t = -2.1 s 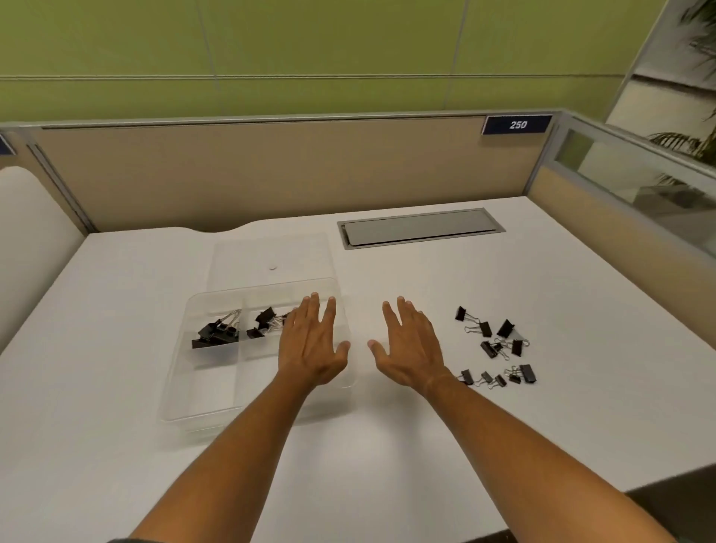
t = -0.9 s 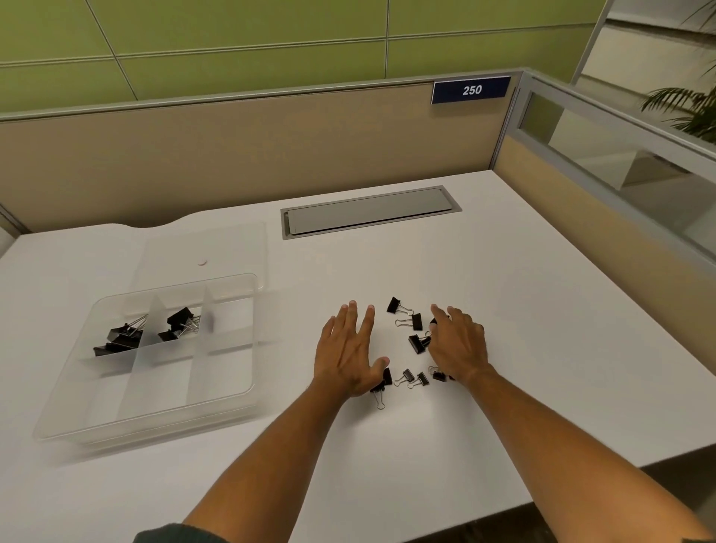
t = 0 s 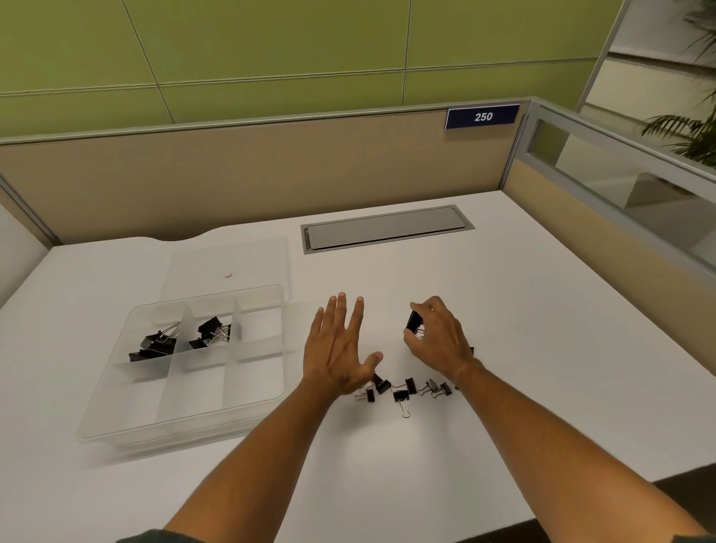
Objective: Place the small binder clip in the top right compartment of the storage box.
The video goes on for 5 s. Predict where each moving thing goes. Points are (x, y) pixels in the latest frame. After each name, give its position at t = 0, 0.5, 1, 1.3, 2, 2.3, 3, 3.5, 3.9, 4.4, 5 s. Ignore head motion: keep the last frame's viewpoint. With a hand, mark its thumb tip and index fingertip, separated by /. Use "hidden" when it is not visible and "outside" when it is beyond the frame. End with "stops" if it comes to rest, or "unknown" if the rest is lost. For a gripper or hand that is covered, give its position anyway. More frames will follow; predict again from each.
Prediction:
black medium binder clip: (415, 322) (325, 318) (235, 322) (211, 322) hidden hidden hidden hidden hidden hidden hidden
black binder clip: (414, 318) (414, 318) (414, 318) (414, 318) (414, 318) (414, 318) (414, 318) (414, 318) (414, 318) (405, 321) (394, 325)
black binder clip: (436, 355) (436, 355) (436, 355) (436, 355) (436, 355) (436, 355) (436, 355) (436, 355) (431, 343) (456, 327) hidden
left hand: (378, 346)/(355, 294) (284, 340)/(254, 289) (188, 348)/(156, 302) (174, 349)/(143, 305) (202, 350)/(182, 301) (243, 359)/(226, 307) (349, 366)/(332, 310) (392, 373)/(373, 322) (401, 359)/(383, 314) (408, 332)/(421, 298) (389, 328)/(385, 324)
right hand: (405, 331)/(411, 305) (316, 329)/(324, 306) (218, 329)/(227, 316) (197, 334)/(201, 319) (222, 344)/(236, 302) (254, 357)/(280, 313) (362, 368)/(384, 325) (443, 372)/(434, 341) (432, 350)/(427, 334) (452, 332)/(447, 317) (449, 337)/(440, 319)

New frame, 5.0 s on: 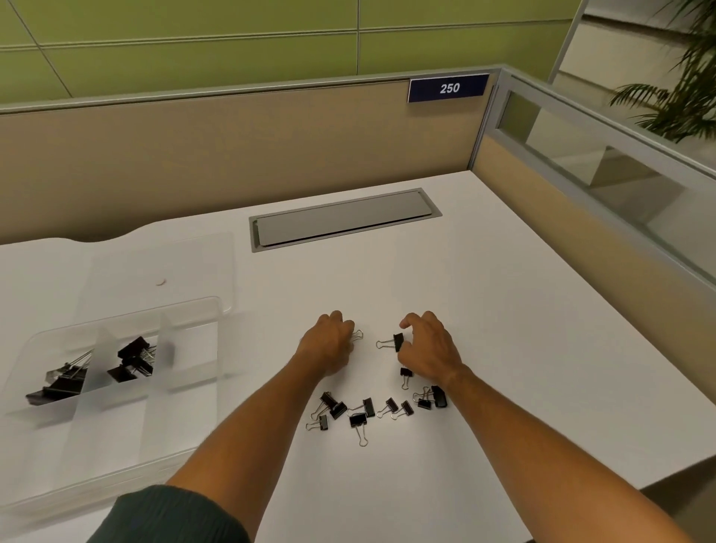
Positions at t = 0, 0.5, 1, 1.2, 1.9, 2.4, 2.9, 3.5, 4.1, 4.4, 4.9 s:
black binder clip: (352, 334) (318, 342) (331, 340) (361, 348) hidden hidden hidden hidden hidden hidden hidden
black binder clip: (397, 341) (395, 344) (414, 333) (436, 333) (473, 348) (432, 340) (325, 329) (243, 326) (248, 319) (210, 317) hidden
black binder clip: (439, 396) (439, 396) (439, 396) (439, 396) (439, 396) (403, 365) (291, 356) (178, 347) hidden hidden hidden
left hand: (346, 339)/(342, 334) (323, 347)/(312, 343) (327, 344)/(324, 350) (359, 355)/(356, 353) (449, 409)/(431, 382) (410, 372)/(392, 361) (299, 360)/(286, 351) (182, 347)/(169, 341) (213, 344)/(203, 322) (195, 343)/(184, 310) (119, 348)/(117, 312)
right hand: (411, 349)/(402, 326) (405, 358)/(394, 335) (413, 340)/(416, 323) (441, 341)/(440, 337) (473, 354)/(477, 360) (431, 343)/(433, 345) (325, 335)/(330, 334) (239, 331)/(252, 333) (244, 320)/(254, 323) (200, 319)/(213, 316) (189, 352)/(186, 329)

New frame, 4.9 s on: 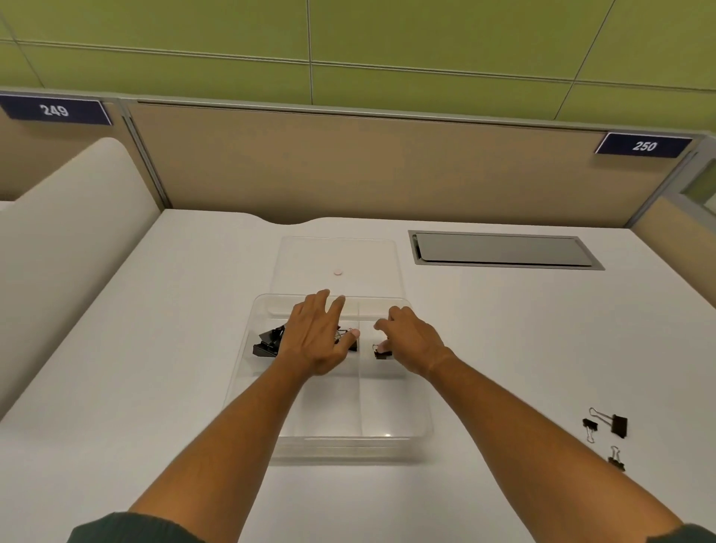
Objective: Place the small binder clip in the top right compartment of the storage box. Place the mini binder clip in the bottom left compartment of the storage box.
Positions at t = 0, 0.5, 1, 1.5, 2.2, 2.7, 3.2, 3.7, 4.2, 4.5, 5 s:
black binder clip: (619, 425) (619, 425) (619, 425) (619, 425) (619, 425) (619, 425) (615, 428) (614, 408) (542, 376) (489, 355) (409, 334)
left hand: (355, 327)/(339, 294) (351, 329)/(335, 290) (360, 340)/(345, 287) (419, 366)/(405, 308) (545, 429)/(529, 360) (566, 459)/(548, 387) (552, 455)/(522, 384) (528, 446)/(502, 373) (501, 416)/(481, 345) (448, 390)/(422, 323) (382, 368)/(354, 307)
right hand: (384, 345)/(380, 323) (394, 340)/(378, 321) (391, 345)/(395, 305) (433, 370)/(454, 324) (572, 429)/(593, 380) (638, 456)/(639, 405) (634, 443)/(619, 430) (625, 421)/(606, 404) (540, 382)/(532, 369) (477, 359)/(480, 357) (406, 343)/(408, 343)

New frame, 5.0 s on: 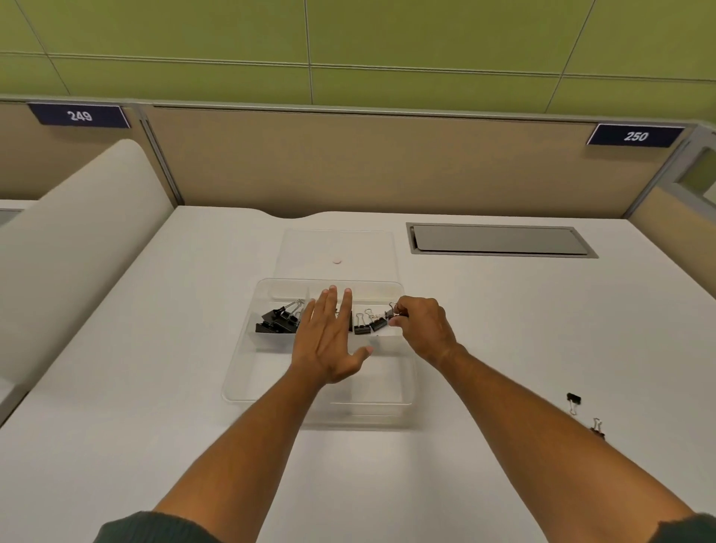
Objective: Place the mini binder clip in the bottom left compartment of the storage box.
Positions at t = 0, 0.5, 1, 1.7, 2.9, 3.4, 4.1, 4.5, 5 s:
black binder clip: (398, 311) (382, 332) hidden hidden hidden hidden hidden hidden hidden
small black binder clip: (494, 401) (494, 401) (494, 401) (494, 401) hidden (473, 384) hidden hidden hidden
small black binder clip: (506, 413) (506, 413) (506, 413) (506, 413) (506, 413) (516, 395) hidden hidden hidden
small black binder clip: (526, 429) (526, 429) (526, 429) (526, 429) (526, 429) (526, 429) (526, 429) (528, 428) (508, 415)
small black binder clip: (539, 421) (539, 421) (539, 421) (539, 421) (539, 421) (539, 421) (539, 421) (539, 421) (544, 402)
left hand: (372, 341)/(346, 286) (369, 341)/(346, 287) (409, 352)/(389, 296) (495, 401)/(479, 340) (491, 381)/(484, 373) (481, 385)/(474, 377) (520, 419)/(512, 414) (536, 427)/(519, 415) (513, 416)/(501, 399)
right hand: (396, 320)/(398, 320) (404, 316)/(398, 298) (430, 338)/(441, 304) (527, 378)/(535, 338) (535, 412)/(526, 389) (523, 407)/(511, 392) (585, 407)/(591, 409) (568, 404)/(558, 405) (538, 412)/(541, 401)

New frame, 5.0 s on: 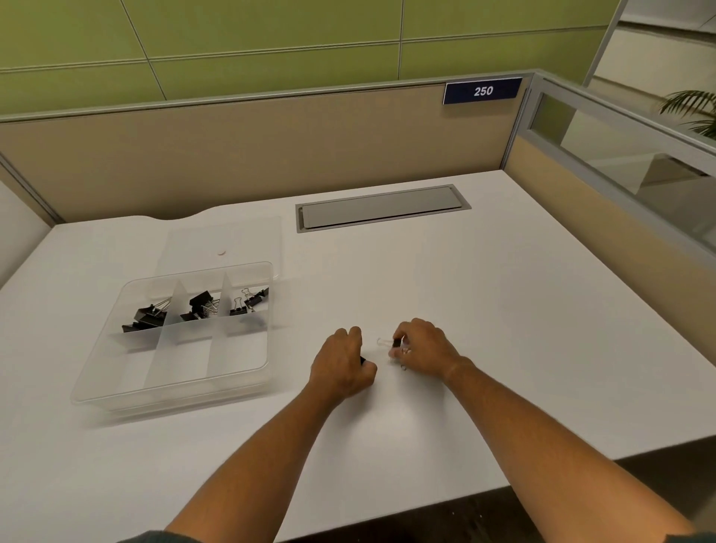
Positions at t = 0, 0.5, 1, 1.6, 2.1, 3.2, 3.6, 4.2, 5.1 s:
small black binder clip: (362, 360) (352, 352) (313, 348) (231, 338) (148, 338) (157, 361) stops
small black binder clip: (396, 343) (427, 306) (391, 307) (287, 316) (212, 320) (190, 323) (147, 344) (137, 373) (137, 373)
left hand: (363, 360)/(355, 348) (352, 352)/(346, 342) (314, 347)/(311, 343) (234, 337)/(229, 341) (144, 338)/(140, 343) (132, 363)/(151, 342) (88, 355)/(105, 332) (74, 356)/(83, 337) (128, 360)/(116, 309)
right hand: (390, 353)/(396, 343) (420, 310)/(418, 305) (394, 307)/(385, 306) (271, 305)/(292, 329) (185, 310)/(207, 337) (161, 320)/(175, 333) (109, 361)/(129, 356) (113, 368)/(117, 359) (151, 358)/(173, 309)

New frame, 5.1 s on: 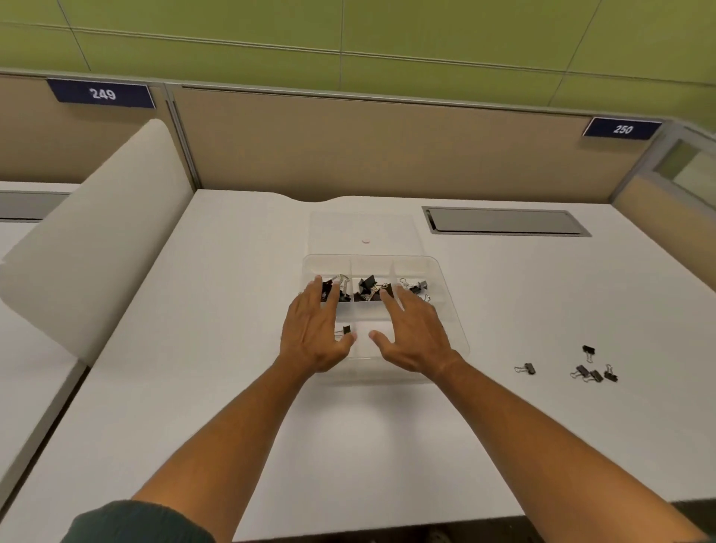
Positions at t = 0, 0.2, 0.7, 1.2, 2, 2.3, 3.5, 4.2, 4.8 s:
mini black binder clip: (529, 368) (529, 368) (529, 368) (529, 368) (548, 364) hidden hidden hidden hidden
mini black binder clip: (582, 371) (582, 371) (582, 371) (582, 371) (582, 371) (582, 371) (568, 359) hidden hidden
mini black binder clip: (595, 376) (595, 376) (595, 376) (595, 376) (595, 376) (595, 376) (595, 376) (591, 368) (634, 360)
left hand: (357, 329)/(337, 280) (388, 330)/(368, 279) (503, 351)/(486, 296) (544, 385)/(531, 341) (546, 367)/(548, 364) (549, 361)/(557, 357) (572, 358)/(565, 351) (546, 347)/(546, 353) (586, 350)/(584, 346)
right hand: (375, 331)/(388, 288) (407, 333)/(424, 291) (511, 352)/(534, 313) (568, 377)/(586, 339) (629, 393)/(622, 357) (615, 382)/(601, 372) (615, 365)/(606, 371) (591, 376)/(589, 370) (636, 364)/(621, 360)

